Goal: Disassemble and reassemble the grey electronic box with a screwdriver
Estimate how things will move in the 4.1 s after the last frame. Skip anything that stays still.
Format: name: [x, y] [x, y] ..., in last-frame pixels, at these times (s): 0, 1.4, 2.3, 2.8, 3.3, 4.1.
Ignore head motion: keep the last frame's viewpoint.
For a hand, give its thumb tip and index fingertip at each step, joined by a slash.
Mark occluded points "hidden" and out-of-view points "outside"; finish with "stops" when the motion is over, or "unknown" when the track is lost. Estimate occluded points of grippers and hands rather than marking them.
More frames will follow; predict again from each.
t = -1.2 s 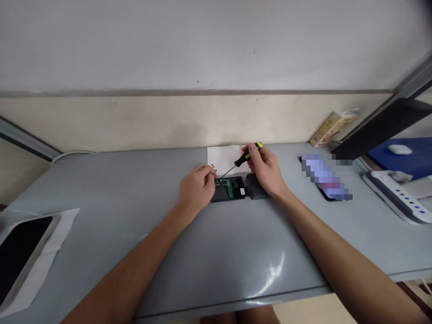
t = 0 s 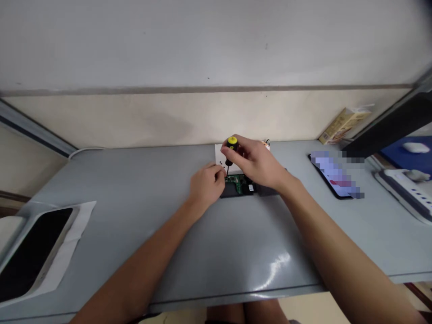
black and yellow screwdriver: [230, 156] [243, 155] [240, 152] [240, 149] [242, 153] [239, 153]
right hand: [225, 150]/[228, 159] [240, 145]/[244, 152] [235, 133]/[231, 137] [261, 121]/[238, 140] [248, 128]/[249, 143] [249, 125]/[241, 138]

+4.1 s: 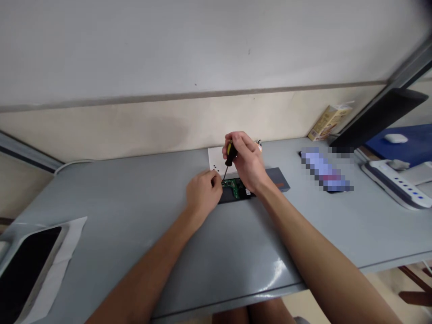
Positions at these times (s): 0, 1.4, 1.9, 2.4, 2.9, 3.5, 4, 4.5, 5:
black and yellow screwdriver: [230, 157] [238, 157] [239, 157] [241, 157] [236, 158] [238, 156] [235, 157] stops
right hand: [238, 129]/[231, 142] [242, 128]/[240, 145] [240, 130]/[241, 146] [239, 131]/[244, 144] [236, 134]/[239, 145] [237, 132]/[242, 146] [237, 132]/[238, 147] [239, 130]/[236, 144] [241, 127]/[233, 141]

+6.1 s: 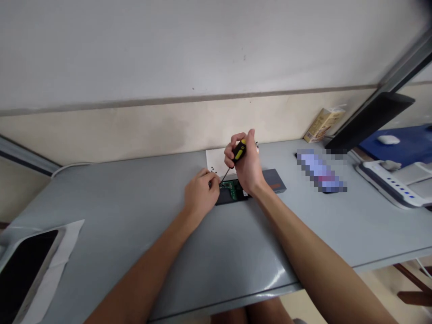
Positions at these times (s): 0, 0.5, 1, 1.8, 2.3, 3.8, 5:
black and yellow screwdriver: [236, 156] [234, 157] [238, 157] [230, 157] [235, 156] [268, 175] [263, 152]
electronic box base with green circuit board: [232, 192] [232, 191] [232, 190] [232, 189] [232, 189] [230, 190] [243, 193]
grey electronic box cover: [272, 182] [272, 182] [272, 182] [272, 182] [272, 182] [263, 184] [245, 188]
left hand: [213, 178]/[220, 184] [217, 189]/[220, 183] [219, 187]/[220, 184] [219, 187]/[220, 184] [219, 187]/[220, 183] [221, 209]/[225, 180] [236, 203]/[236, 183]
right hand: [245, 128]/[236, 146] [239, 132]/[231, 144] [244, 128]/[235, 144] [240, 131]/[233, 141] [243, 131]/[234, 138] [269, 199]/[257, 174] [281, 127]/[261, 142]

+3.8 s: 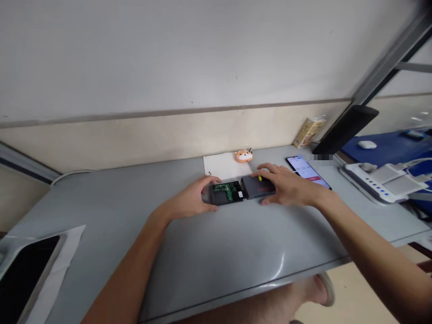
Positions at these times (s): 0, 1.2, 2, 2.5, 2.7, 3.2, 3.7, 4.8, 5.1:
black and yellow screwdriver: [261, 178] [255, 157] [242, 161] [247, 164] [246, 164] [242, 162] [237, 163] [248, 158] [258, 160]
electronic box base with green circuit board: [227, 193] [239, 195] [233, 187] [233, 185] [233, 185] [233, 185] [233, 186] [227, 188] [227, 189]
grey electronic box cover: [257, 186] [240, 191] [233, 182] [232, 179] [232, 179] [232, 179] [232, 179] [228, 181] [229, 182]
left hand: [219, 210]/[222, 184] [232, 205]/[232, 186] [219, 184]/[216, 197] [216, 186]/[219, 178] [219, 191]/[222, 182] [217, 191]/[222, 187] [220, 192]/[224, 187] [219, 190]/[226, 185] [223, 188]/[229, 184]
right hand: [262, 200]/[251, 178] [270, 135]/[253, 149] [252, 147]/[243, 158] [253, 147]/[247, 158] [252, 148]/[246, 159] [252, 148]/[244, 159] [243, 154]/[236, 161] [257, 146]/[249, 155] [262, 146]/[260, 154]

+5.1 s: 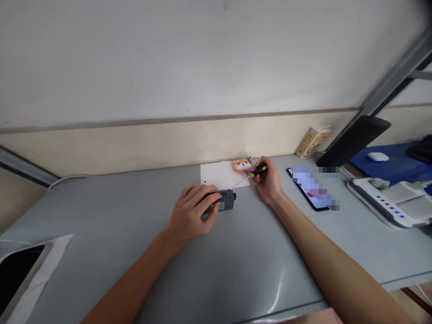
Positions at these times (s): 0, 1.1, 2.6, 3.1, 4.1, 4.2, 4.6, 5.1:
black and yellow screwdriver: [256, 172] [255, 173] [250, 167] [249, 167] [247, 173] [247, 173] [244, 175] [239, 173]
grey electronic box cover: [223, 195] [221, 196] [227, 200] [228, 203] [228, 198] stops
left hand: [215, 203]/[222, 199] [218, 203]/[230, 199] [213, 195]/[213, 192] [221, 221]/[225, 194] [205, 190]/[212, 189] [207, 194]/[212, 190] [205, 197]/[211, 192] [192, 191]/[204, 187]
right hand: [261, 157]/[258, 166] [259, 158]/[257, 166] [260, 155]/[254, 162] [260, 156]/[253, 162] [254, 161]/[251, 167] [253, 162]/[249, 168] [252, 163]/[247, 169] [248, 161]/[242, 169]

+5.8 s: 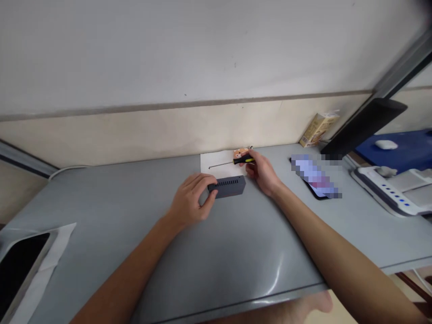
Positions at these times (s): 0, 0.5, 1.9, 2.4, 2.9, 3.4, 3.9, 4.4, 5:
black and yellow screwdriver: [240, 160] [259, 161] [260, 158] [286, 152] [265, 178] [255, 187] [246, 196] [247, 191] [251, 196]
left hand: [213, 192]/[218, 186] [221, 192]/[227, 183] [222, 195]/[232, 177] [222, 189]/[222, 178] [219, 184]/[218, 183] [219, 185]/[220, 183] [219, 185]/[220, 182] [219, 189]/[223, 189] [216, 194]/[224, 192]
right hand: [250, 149]/[243, 157] [265, 150]/[263, 155] [268, 148]/[266, 153] [290, 138]/[285, 148] [253, 175]/[270, 186] [244, 182]/[255, 197] [236, 190]/[241, 206] [239, 181]/[244, 197] [240, 187]/[243, 202]

